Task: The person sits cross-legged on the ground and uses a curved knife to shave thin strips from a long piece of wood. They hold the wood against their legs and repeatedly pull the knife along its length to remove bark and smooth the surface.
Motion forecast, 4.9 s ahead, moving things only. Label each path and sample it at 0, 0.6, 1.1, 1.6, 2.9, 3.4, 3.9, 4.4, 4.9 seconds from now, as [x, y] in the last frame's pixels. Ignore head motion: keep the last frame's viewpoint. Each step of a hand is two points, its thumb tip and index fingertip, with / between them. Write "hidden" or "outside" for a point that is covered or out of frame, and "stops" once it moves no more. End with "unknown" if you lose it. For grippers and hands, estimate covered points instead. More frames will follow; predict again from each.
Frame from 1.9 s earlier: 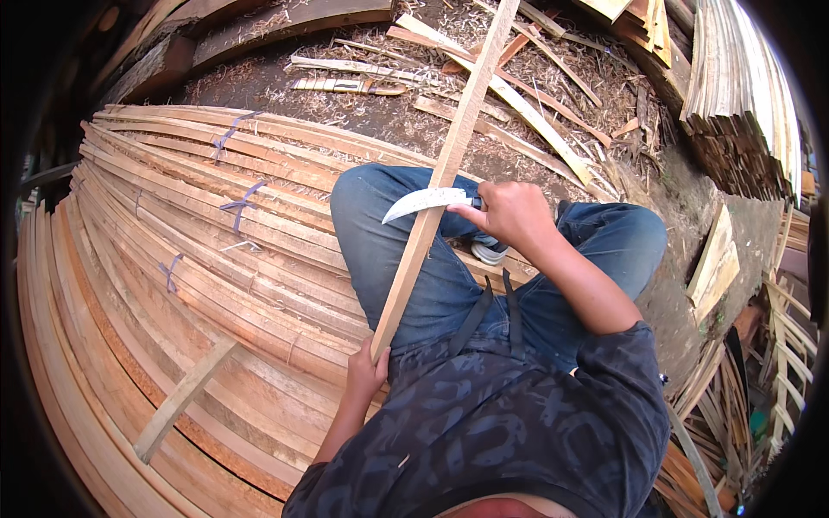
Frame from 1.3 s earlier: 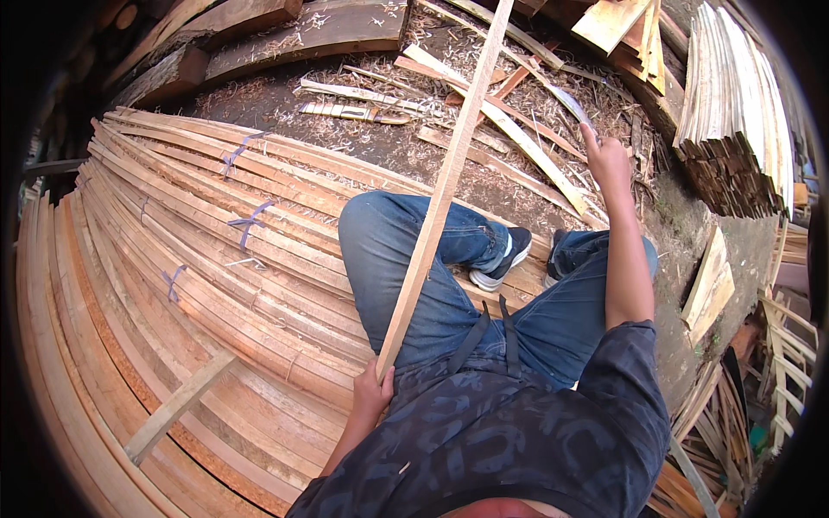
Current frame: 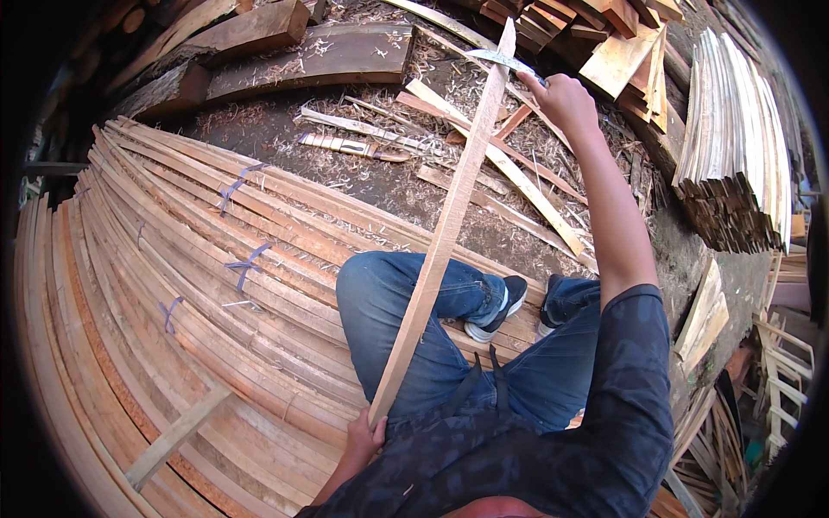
long wooden slat: [451, 219] [455, 213] [453, 215] [448, 215] [429, 215] [430, 215] [433, 210] [442, 209] [431, 212]
curved knife with dark handle: [513, 63] [520, 41] [487, 80] [553, 54] [475, 51] [471, 105] [517, 24] [441, 202] [449, 170]
right hand: [521, 73]/[553, 100] [526, 54]/[554, 87] [501, 85]/[541, 107] [558, 69]/[571, 105] [493, 57]/[528, 84] [485, 110]/[521, 127] [519, 37]/[545, 70] [451, 211]/[491, 211] [456, 181]/[498, 179]

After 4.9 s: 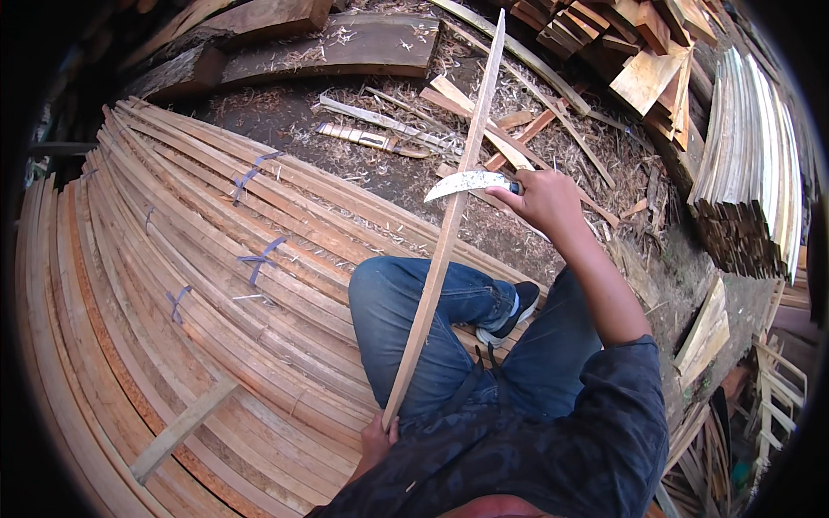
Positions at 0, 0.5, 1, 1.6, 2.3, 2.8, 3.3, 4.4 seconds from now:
long wooden slat: [452, 215] [462, 210] [452, 209] [445, 218] [445, 215] [440, 223] [431, 224] [430, 217]
curved knife with dark handle: [479, 180] [573, 61] [457, 222] [474, 206] [462, 220] [478, 203] [435, 259] [489, 193]
left hand: [396, 418]/[388, 414] [399, 417]/[391, 412] [397, 418]/[389, 416] [395, 416]/[385, 410] [397, 411]/[386, 405] [394, 411]/[384, 402] stops
right hand: [487, 194]/[527, 193] [575, 76]/[591, 108] [471, 233]/[510, 229] [481, 220]/[521, 215] [471, 236]/[506, 236] [478, 220]/[513, 221] [447, 272]/[482, 267] [494, 220]/[513, 227]

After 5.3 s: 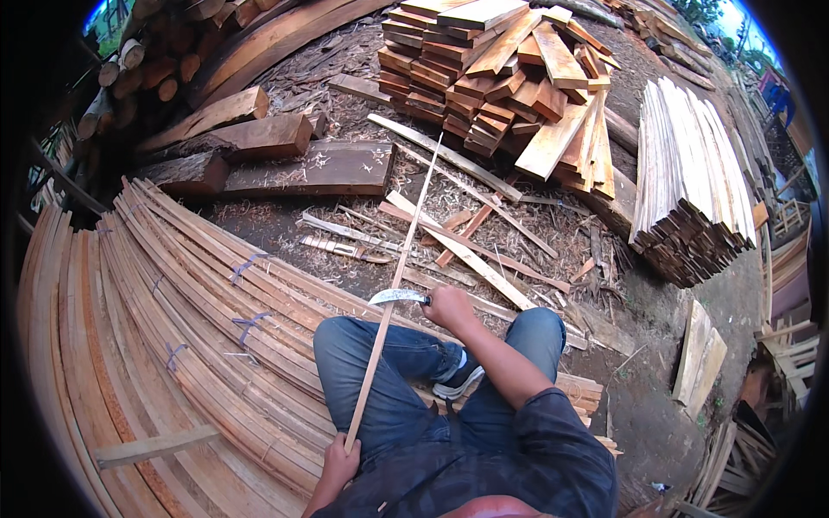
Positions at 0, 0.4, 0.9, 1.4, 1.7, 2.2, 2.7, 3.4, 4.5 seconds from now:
long wooden slat: [392, 293] [393, 302] [390, 295] [391, 293] [380, 302] [375, 306] [374, 310] [384, 300] [397, 295]
curved knife with dark handle: [404, 295] [402, 305] [421, 253] [433, 225] [393, 288] [393, 279] [406, 253] [479, 232] [439, 213]
right hand: [423, 303]/[432, 301] [425, 307]/[432, 307] [443, 265]/[449, 264] [450, 247]/[458, 249] [420, 294]/[427, 293] [422, 289]/[428, 287] [428, 263]/[436, 259] [462, 243]/[466, 257] [459, 227]/[465, 229]

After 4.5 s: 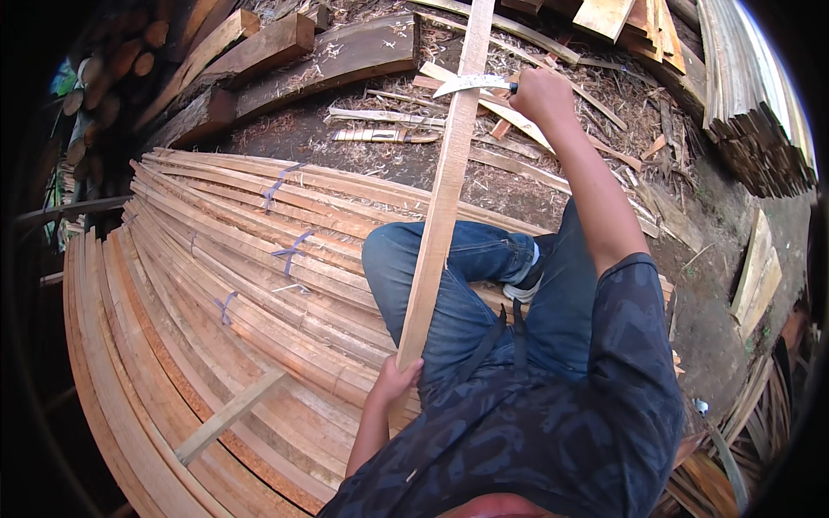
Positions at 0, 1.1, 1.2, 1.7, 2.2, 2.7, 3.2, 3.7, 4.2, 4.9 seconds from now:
long wooden slat: [447, 184] [453, 189] [460, 186] [469, 185] [472, 195] [459, 196] [458, 203] [464, 202] [481, 210] [499, 205]
curved knife with dark handle: [483, 82] [495, 199] [496, 201] [489, 207] [486, 241] [497, 189] [485, 196] [535, 168] [558, 129] [528, 211]
left hand: [421, 361]/[418, 370] [427, 363]/[417, 370] [430, 363]/[419, 369] [442, 365]/[420, 363] [446, 362]/[422, 364] [448, 359]/[424, 362] [448, 359]/[425, 362] [449, 361]/[425, 364] [450, 365]/[426, 363] [449, 370]/[425, 366]
right hand: [513, 97]/[521, 98] [518, 212]/[518, 205] [524, 215]/[523, 205] [522, 216]/[537, 218] [522, 242]/[530, 237] [532, 195]/[540, 190] [526, 207]/[533, 205] [540, 208]/[554, 204] [573, 163]/[578, 149] [551, 247]/[553, 226]

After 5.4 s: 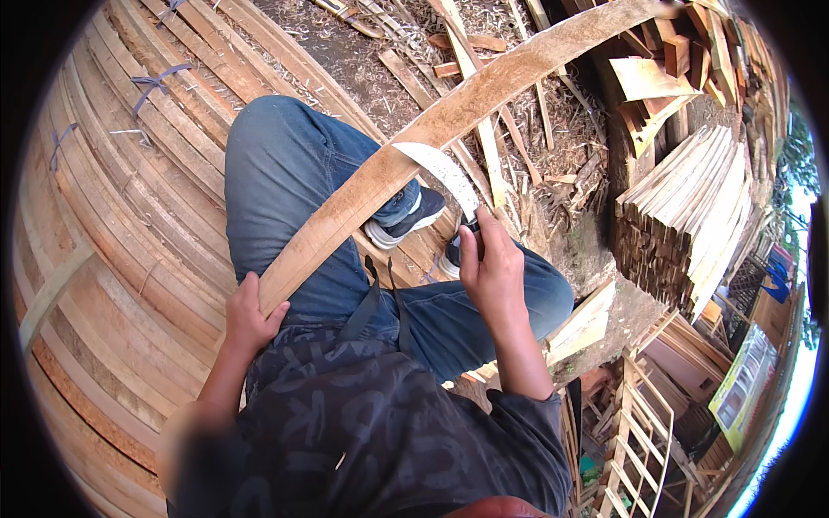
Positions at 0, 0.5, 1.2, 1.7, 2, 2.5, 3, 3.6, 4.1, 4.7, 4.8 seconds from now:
long wooden slat: [425, 140] [424, 139] [422, 145] [429, 141] [427, 141] [427, 145] [426, 145] [429, 145] [434, 147] [456, 141] [452, 139]
curved knife with dark handle: [455, 181] [463, 168] [514, 151] [520, 177] [486, 166] [468, 163] [447, 169] [495, 154] [577, 115] [531, 146] [495, 163]
right hand: [473, 224]/[485, 206] [474, 214]/[486, 194] [515, 210]/[526, 195] [515, 230]/[527, 217] [498, 218]/[509, 203] [479, 221]/[489, 201] [472, 214]/[486, 194] [510, 207]/[521, 190] [566, 170]/[574, 158] [537, 202]/[547, 184] [525, 208]/[537, 186]

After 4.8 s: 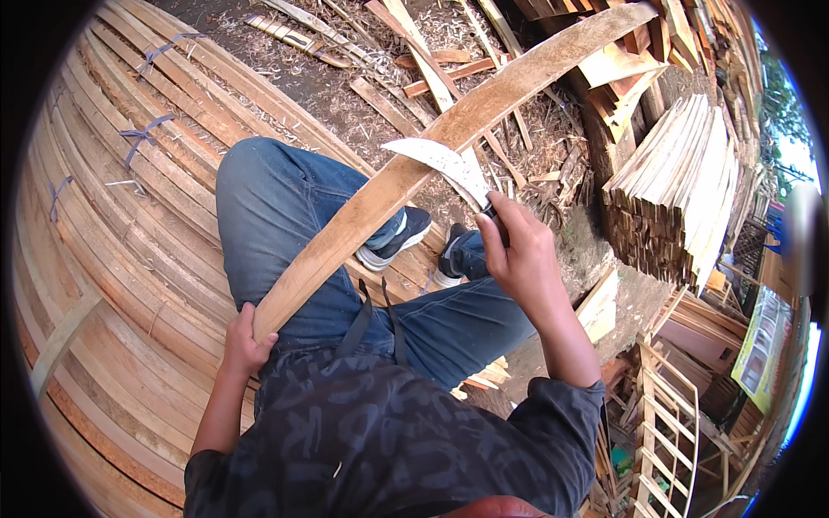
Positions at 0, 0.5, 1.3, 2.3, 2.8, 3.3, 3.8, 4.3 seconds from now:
long wooden slat: [422, 155] [424, 149] [444, 150] [435, 163] [439, 161] [440, 142] [452, 149] [472, 161]
curved knife with dark handle: [456, 171] [411, 196] [429, 207] [573, 116] [575, 105] [548, 94] [596, 103] [692, 100]
right hand: [491, 209]/[500, 186] [449, 234]/[459, 215] [463, 240]/[483, 230] [578, 149]/[590, 163] [577, 139]/[592, 153] [573, 129]/[587, 139] [601, 138]/[608, 152] [686, 121]/[679, 135]

